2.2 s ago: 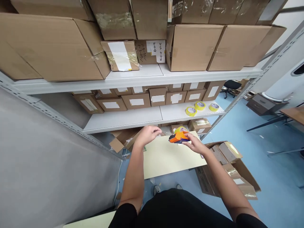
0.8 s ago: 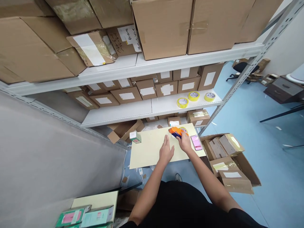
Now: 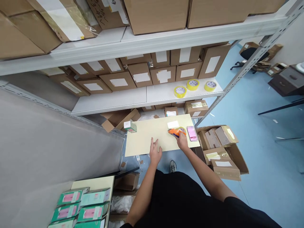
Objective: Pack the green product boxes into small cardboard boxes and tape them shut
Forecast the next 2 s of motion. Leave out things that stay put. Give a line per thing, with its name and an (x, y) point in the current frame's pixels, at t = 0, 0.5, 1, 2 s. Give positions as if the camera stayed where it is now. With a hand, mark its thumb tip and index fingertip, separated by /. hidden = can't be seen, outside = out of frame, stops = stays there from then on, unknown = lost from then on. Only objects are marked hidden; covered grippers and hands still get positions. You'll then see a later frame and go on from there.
orange and blue tape dispenser: (177, 132) (180, 138) (180, 140) hidden
left hand: (160, 147)/(158, 140) (144, 152)/(140, 145) (138, 158)/(138, 154) outside
right hand: (177, 137)/(177, 134) (178, 140)/(179, 139) (166, 142)/(165, 139) outside

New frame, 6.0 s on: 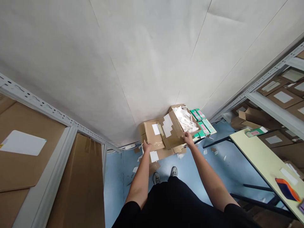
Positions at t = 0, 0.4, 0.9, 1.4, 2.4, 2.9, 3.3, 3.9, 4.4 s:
small cardboard box with white labels: (171, 130) (181, 124) (225, 127) (303, 158) (302, 140) (295, 146) outside (291, 144) (285, 144)
left hand: (153, 144)/(148, 139) (171, 139)/(170, 137) (199, 135)/(197, 130) (252, 150)/(249, 143) (271, 134)/(270, 133) (283, 150)/(278, 146) (289, 141)/(279, 136) (276, 136)/(273, 134) (272, 141)/(274, 138)
right hand: (181, 136)/(183, 134) (191, 136)/(194, 135) (234, 148)/(233, 141) (297, 183)/(295, 174) (294, 161)/(294, 158) (269, 156)/(273, 153) (292, 161)/(287, 159) (290, 154)/(292, 155) (285, 157)/(285, 157)

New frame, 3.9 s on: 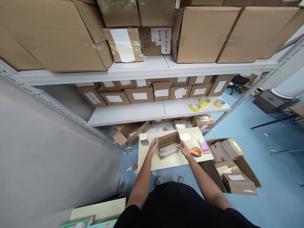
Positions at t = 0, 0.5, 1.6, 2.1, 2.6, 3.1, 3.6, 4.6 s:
orange and blue tape dispenser: (196, 152) (196, 152) (196, 152) (192, 150) (191, 151) (203, 146) (187, 150) (187, 151)
small cardboard box with white labels: (169, 144) (169, 145) (167, 146) (164, 148) (163, 153) (182, 155) (182, 154) (189, 154)
left hand: (159, 142)/(157, 138) (163, 145)/(161, 138) (161, 143)/(156, 141) (158, 146)/(155, 144) (156, 153)/(152, 151) (176, 149)/(171, 146) (177, 148)/(172, 147) (189, 145)/(187, 143)
right hand: (178, 147)/(178, 139) (179, 151)/(179, 146) (178, 147)/(179, 144) (198, 151)/(197, 148) (192, 153)/(193, 152) (206, 149)/(206, 147) (192, 153)/(189, 149) (191, 154)/(188, 148)

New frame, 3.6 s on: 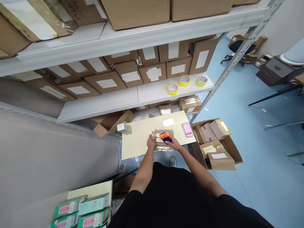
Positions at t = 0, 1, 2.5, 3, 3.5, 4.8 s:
orange and blue tape dispenser: (166, 137) (167, 138) (166, 136) (164, 136) (164, 136) (182, 138)
left hand: (156, 136)/(152, 135) (161, 134)/(160, 131) (148, 136)/(148, 137) unknown
right hand: (165, 141)/(165, 136) (165, 141)/(165, 136) (165, 137)/(169, 136) (164, 137)/(168, 136) (163, 137)/(168, 137) (181, 139)/(186, 137)

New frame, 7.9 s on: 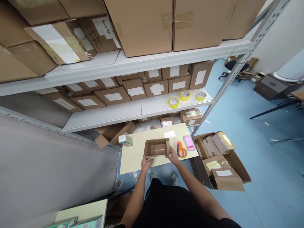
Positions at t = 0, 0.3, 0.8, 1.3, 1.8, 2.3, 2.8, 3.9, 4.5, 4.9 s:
small cardboard box with white labels: (157, 148) (158, 147) (160, 150) (157, 149) (145, 165) (130, 216) outside outside outside outside
left hand: (152, 158)/(147, 151) (148, 153)/(146, 145) (157, 160)/(155, 154) (152, 159)/(154, 158) (145, 178)/(148, 176) outside outside outside outside outside
right hand: (167, 155)/(169, 145) (167, 151)/(169, 143) (166, 160)/(168, 148) (165, 159)/(168, 149) (151, 153)/(148, 150) (134, 190)/(129, 186) outside outside outside outside

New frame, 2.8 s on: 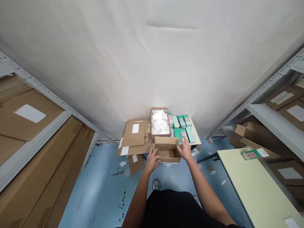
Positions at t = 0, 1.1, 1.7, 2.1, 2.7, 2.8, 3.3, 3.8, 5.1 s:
small cardboard box with white labels: (167, 150) (158, 143) (158, 145) (162, 147) (181, 144) (191, 147) (265, 181) (280, 183) (277, 178)
white packing paper piece: hidden hidden (160, 117) (163, 119) (179, 144) (188, 147) (263, 181) (281, 182) (280, 180)
left hand: (159, 161)/(161, 160) (152, 153)/(154, 152) (151, 155)/(154, 154) (154, 154)/(156, 153) (173, 157)/(175, 155) (181, 157)/(184, 155) (235, 175)/(239, 177) (253, 176)/(259, 178) unknown
right hand: (179, 145)/(179, 139) (159, 124)/(159, 125) (163, 123)/(163, 124) (167, 125)/(166, 126) (185, 149)/(182, 147) (193, 153)/(191, 148) (277, 190)/(277, 183) (292, 191)/(291, 188) (285, 161)/(278, 163)

